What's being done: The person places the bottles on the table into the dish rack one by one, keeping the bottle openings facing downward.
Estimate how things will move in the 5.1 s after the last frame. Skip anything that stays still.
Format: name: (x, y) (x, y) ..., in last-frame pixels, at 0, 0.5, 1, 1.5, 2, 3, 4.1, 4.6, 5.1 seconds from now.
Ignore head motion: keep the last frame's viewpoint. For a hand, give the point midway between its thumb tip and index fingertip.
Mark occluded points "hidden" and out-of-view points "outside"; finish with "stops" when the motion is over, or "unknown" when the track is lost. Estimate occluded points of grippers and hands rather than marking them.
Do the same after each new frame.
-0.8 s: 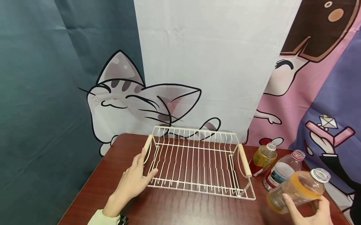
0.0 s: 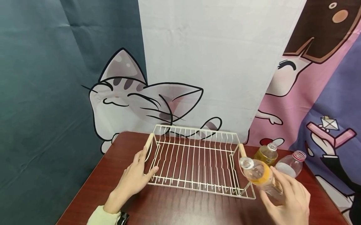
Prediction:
clear bottle with orange bands: (263, 178) (248, 178) (237, 178) (227, 178) (220, 179) (216, 174) (220, 165) (214, 159) (210, 148)
left hand: (150, 157) (152, 156) (176, 160) (206, 177) (209, 181) (202, 176) (198, 175) (197, 175) (184, 171)
right hand: (268, 179) (253, 180) (241, 179) (229, 178) (223, 179) (224, 179) (235, 156) (227, 147) (220, 134)

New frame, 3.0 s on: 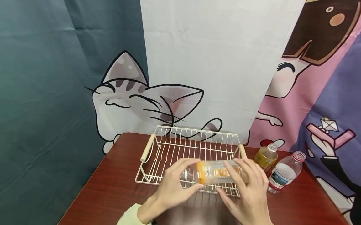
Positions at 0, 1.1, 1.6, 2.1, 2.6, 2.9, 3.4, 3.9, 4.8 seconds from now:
clear bottle with orange bands: (216, 172) (220, 163) (215, 158) (210, 147) (198, 136) (191, 128) (182, 119) (176, 120) (170, 131)
left hand: (202, 175) (199, 174) (197, 174) (185, 171) (164, 164) (155, 164) stops
right hand: (224, 177) (235, 155) (227, 146) (220, 134) (206, 120) (197, 110) (187, 103) (179, 105) (172, 117)

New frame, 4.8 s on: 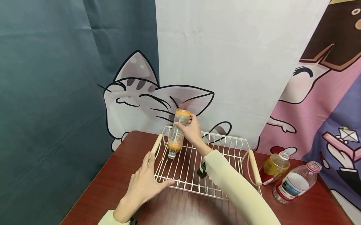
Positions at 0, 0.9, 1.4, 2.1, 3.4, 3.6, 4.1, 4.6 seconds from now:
right hand: (180, 118) (177, 122) (178, 122) (177, 122) (177, 122) (180, 121) (188, 122) (190, 131)

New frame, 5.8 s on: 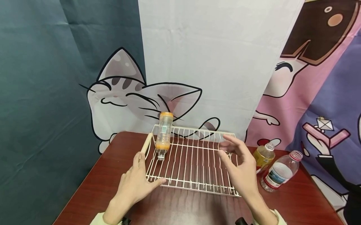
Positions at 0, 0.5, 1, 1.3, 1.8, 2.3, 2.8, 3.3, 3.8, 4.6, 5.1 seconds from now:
clear water bottle with red and white label: (280, 172) (280, 172) (280, 172) (280, 172) (280, 172) (280, 172) (282, 172) (282, 172) (289, 172) (289, 173) (283, 171)
right hand: (222, 144) (251, 152) (275, 152) (297, 154) (301, 160) (295, 163) (284, 167) (282, 168) (289, 167) (286, 167) (278, 166)

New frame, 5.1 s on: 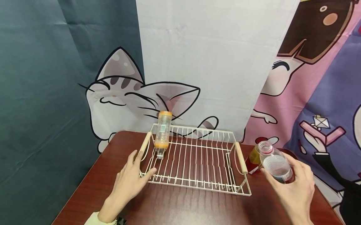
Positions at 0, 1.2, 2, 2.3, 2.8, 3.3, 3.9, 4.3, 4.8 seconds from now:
clear water bottle with red and white label: (277, 166) (244, 164) (219, 168) (214, 170) (214, 171) (213, 171) (207, 162) (208, 157) (210, 155)
left hand: (148, 159) (164, 160) (197, 166) (198, 169) (199, 173) (198, 174) (192, 167) stops
right hand: (274, 163) (243, 164) (216, 168) (211, 169) (209, 172) (208, 171) (215, 163) (238, 153) (230, 153)

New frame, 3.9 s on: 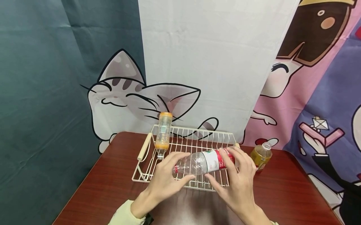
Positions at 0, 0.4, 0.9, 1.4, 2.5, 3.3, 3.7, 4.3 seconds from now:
clear water bottle with red and white label: (208, 162) (208, 157) (211, 155) (215, 155) (214, 149) (204, 136) (197, 127) (190, 120)
left hand: (192, 167) (190, 164) (191, 166) (196, 169) (168, 166) (152, 165) stops
right hand: (215, 163) (238, 153) (230, 153) (223, 150) (218, 143) (205, 129) (199, 120) (191, 111)

